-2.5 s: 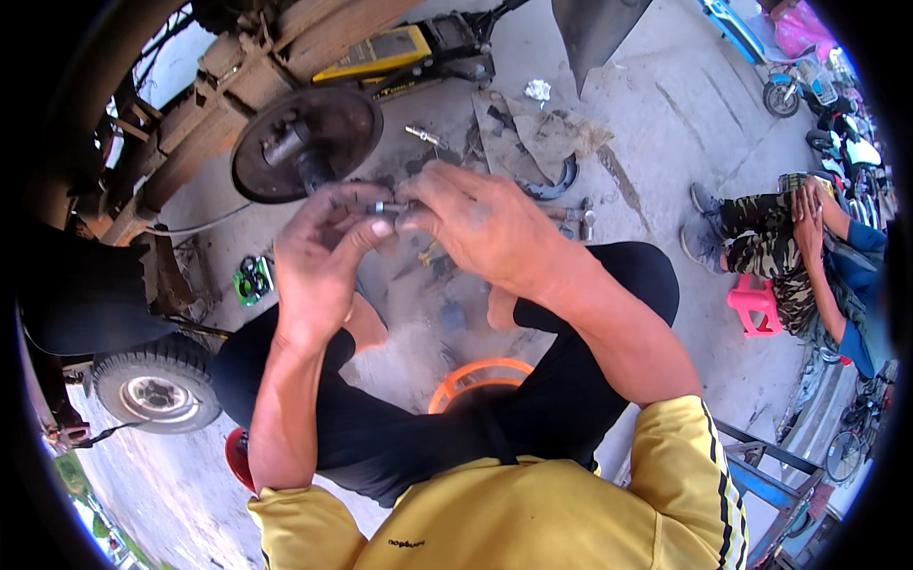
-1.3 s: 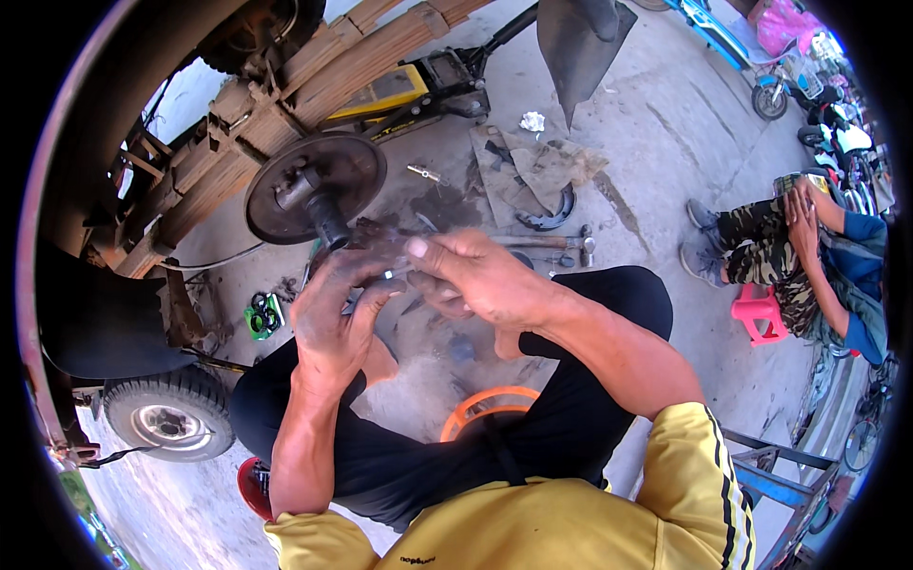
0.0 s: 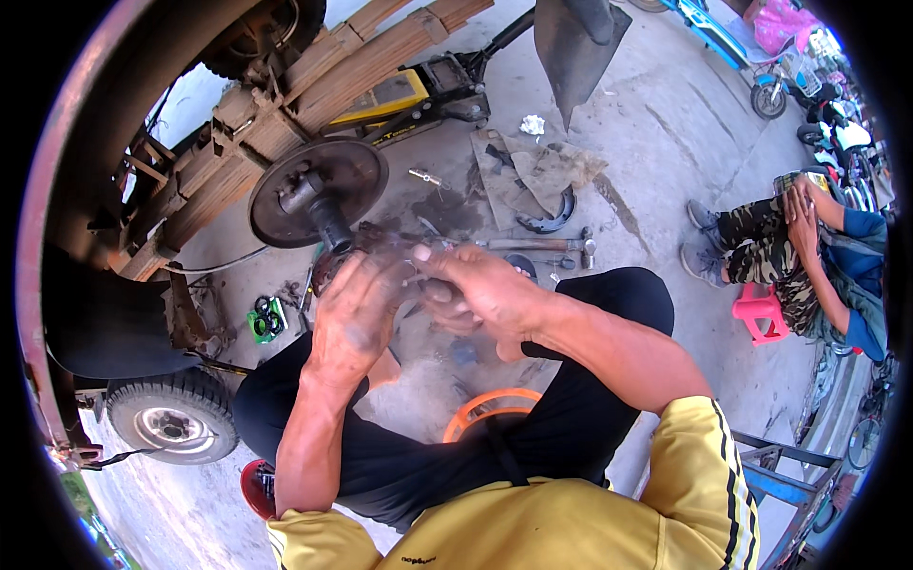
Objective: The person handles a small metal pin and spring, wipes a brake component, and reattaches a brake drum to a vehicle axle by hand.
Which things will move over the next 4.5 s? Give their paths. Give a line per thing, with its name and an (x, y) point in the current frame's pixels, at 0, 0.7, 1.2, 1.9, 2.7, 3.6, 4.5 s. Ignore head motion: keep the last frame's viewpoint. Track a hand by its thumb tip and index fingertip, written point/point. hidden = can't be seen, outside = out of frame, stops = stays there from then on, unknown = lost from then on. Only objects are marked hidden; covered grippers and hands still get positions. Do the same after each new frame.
small cylindrical metal pin: (407, 282) (405, 287) (401, 282) (396, 275) (412, 289) (394, 268) hidden
left hand: (404, 284)/(405, 265) (389, 269)/(416, 281) (400, 267)/(408, 272) (391, 266)/(392, 276) (417, 292)/(405, 278) (384, 247)/(395, 282) (392, 264)/(393, 266)
right hand: (421, 252)/(435, 302) (419, 289)/(432, 266) (419, 266)/(437, 285) (417, 291)/(419, 274) (426, 287)/(471, 311) (429, 283)/(419, 263) (426, 262)/(433, 255)

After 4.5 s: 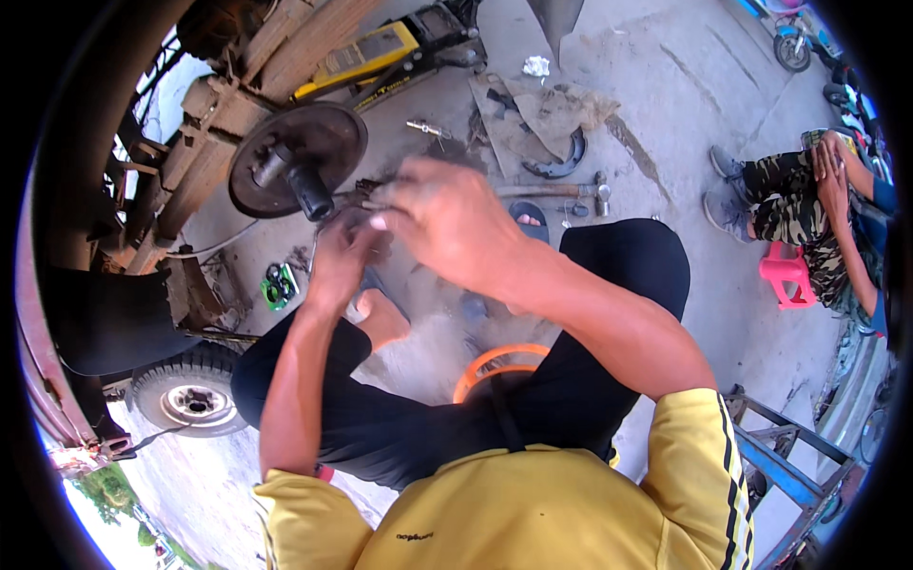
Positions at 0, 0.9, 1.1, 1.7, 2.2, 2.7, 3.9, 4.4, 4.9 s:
small cylindrical metal pin: hidden (425, 263) (400, 232) (347, 207) (349, 201) (358, 202) (358, 214) stops
small scrap of sandpaper: (374, 204) (410, 146) (397, 158) (355, 195) (358, 189) (366, 192) (371, 211) (367, 202) (370, 201)
left hand: (377, 222)/(381, 223) (425, 273)/(424, 271) (419, 224)/(414, 220) (345, 222)/(339, 212) (342, 213)/(333, 206) (361, 218)/(347, 207) (359, 227)/(352, 213) stops
right hand: (393, 220)/(402, 212) (417, 151)/(413, 155) (410, 159)/(402, 163) (368, 195)/(358, 200) (372, 191)/(359, 197) (378, 197)/(364, 201) (372, 224)/(371, 226) (373, 210)/(371, 217) (377, 201)/(373, 207)

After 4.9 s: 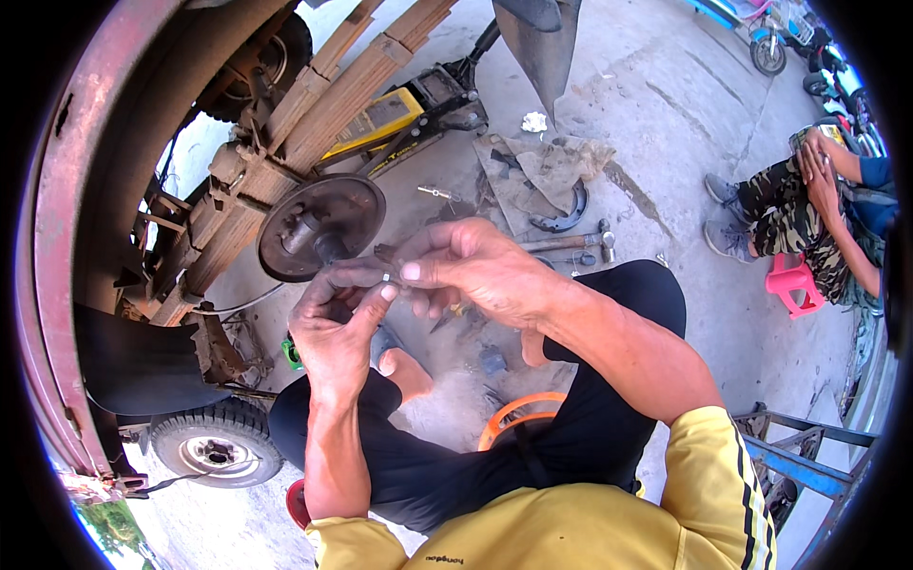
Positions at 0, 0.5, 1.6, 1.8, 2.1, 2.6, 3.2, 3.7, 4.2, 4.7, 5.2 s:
small scrap of sandpaper: (398, 269) (400, 269) (404, 256) (409, 255) (420, 251) (403, 262) (398, 262) (399, 266) (401, 270) stops
left hand: (388, 292)/(380, 284) (373, 283)/(354, 276) (374, 284)/(365, 268) (374, 283)/(366, 269) (377, 282)/(367, 268) (381, 280)/(375, 265) (396, 291)/(388, 270) (397, 287)/(386, 262) (373, 267)/(392, 298) (378, 280)/(379, 260) (382, 277)/(381, 261)
right hand: (405, 269)/(401, 274) (410, 274)/(386, 267) (412, 277)/(403, 258) (410, 282)/(407, 262) (409, 284)/(410, 267) (404, 282)/(407, 271) (415, 277)/(415, 266) (411, 274)/(416, 278) (415, 292)/(413, 267) (408, 267)/(411, 277) (407, 261)/(408, 284)

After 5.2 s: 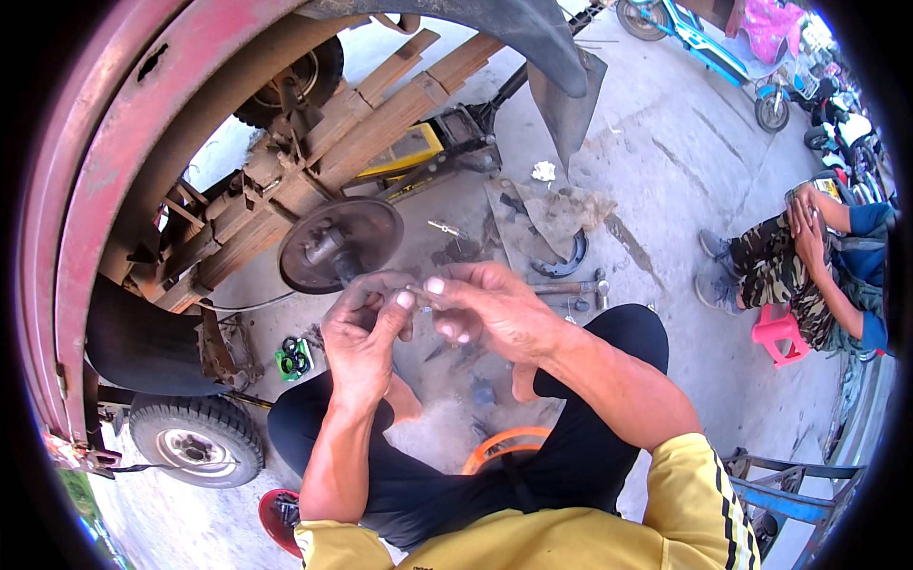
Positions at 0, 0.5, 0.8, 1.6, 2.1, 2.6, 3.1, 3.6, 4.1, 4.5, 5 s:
small cylindrical metal pin: (415, 292) (415, 294) (410, 292) (417, 285) (418, 288) (414, 290) (405, 285) (397, 291) (395, 288) (394, 285) (401, 287)
left hand: (406, 295)/(405, 281) (405, 290)/(406, 279) (398, 286)/(399, 281) (405, 282)/(407, 267) (409, 284)/(411, 270) (405, 283)/(409, 280) (394, 275)/(402, 270) (387, 279)/(393, 271) (403, 294)/(398, 285) (376, 280)/(385, 279) (373, 280)/(376, 262)
right hand: (432, 283)/(429, 304) (430, 279)/(420, 302) (442, 260)/(425, 281) (443, 259)/(425, 273) (441, 261)/(424, 275) (433, 272)/(414, 283) (438, 266)/(416, 279) (422, 283)/(412, 292) (416, 306)/(410, 290) (424, 281)/(411, 289) (418, 303)/(419, 281)

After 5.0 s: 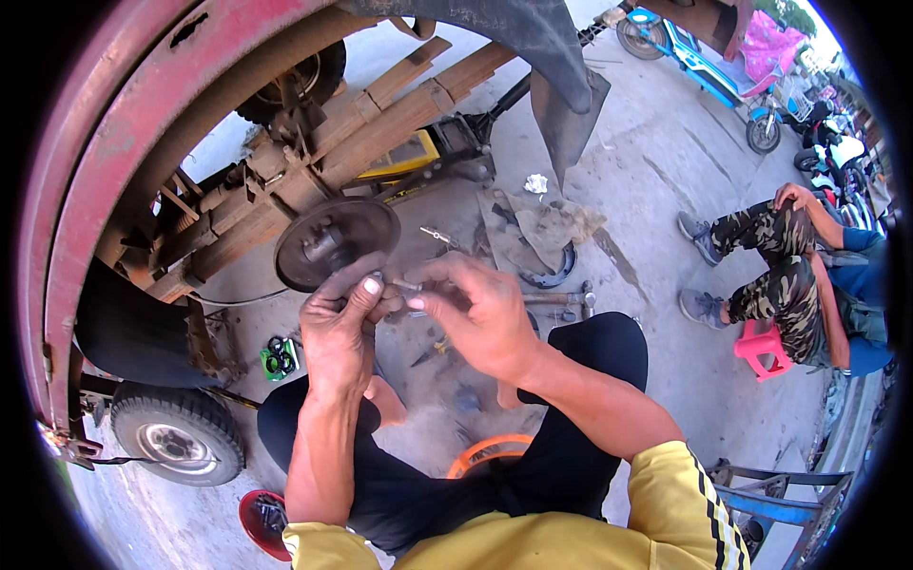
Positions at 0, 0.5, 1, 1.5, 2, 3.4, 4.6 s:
small cylindrical metal pin: (402, 285) (400, 290) (403, 290) (402, 285) (406, 289) (411, 313) hidden
left hand: (376, 277)/(378, 260) (387, 288)/(385, 275) (392, 296)/(392, 277) (394, 291)/(395, 277) (405, 299)/(403, 285) (402, 304)/(403, 298) (415, 314)/(412, 306)
right hand: (420, 301)/(421, 279) (423, 303)/(420, 281) (426, 302)/(420, 282) (419, 295)/(418, 285) (424, 281)/(428, 288) (422, 327)/(429, 302) (432, 277)/(441, 332)

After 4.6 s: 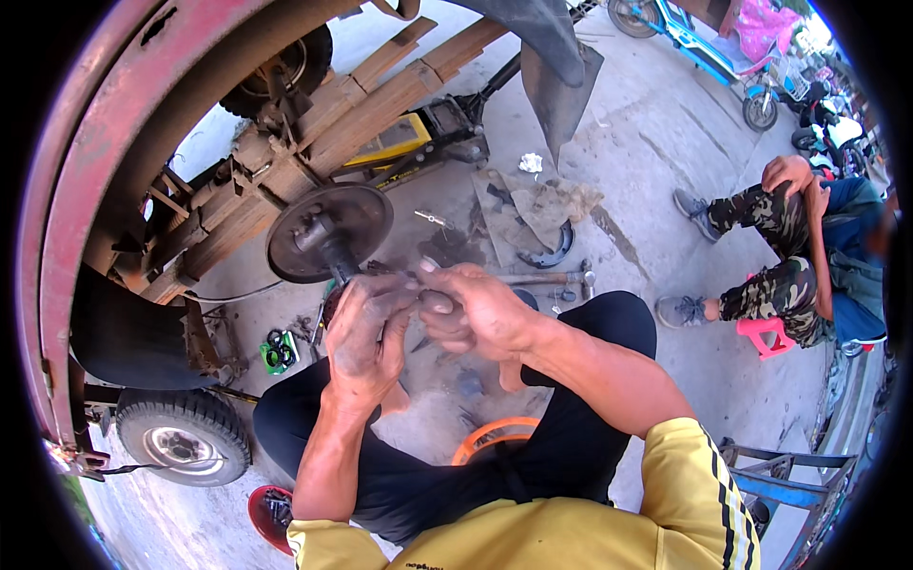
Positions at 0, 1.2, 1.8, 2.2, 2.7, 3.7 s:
right hand: (425, 262)/(437, 318) (428, 294)/(446, 294) (425, 290)/(436, 297) (428, 283)/(446, 297) (421, 280)/(437, 298) (422, 285)/(423, 284)

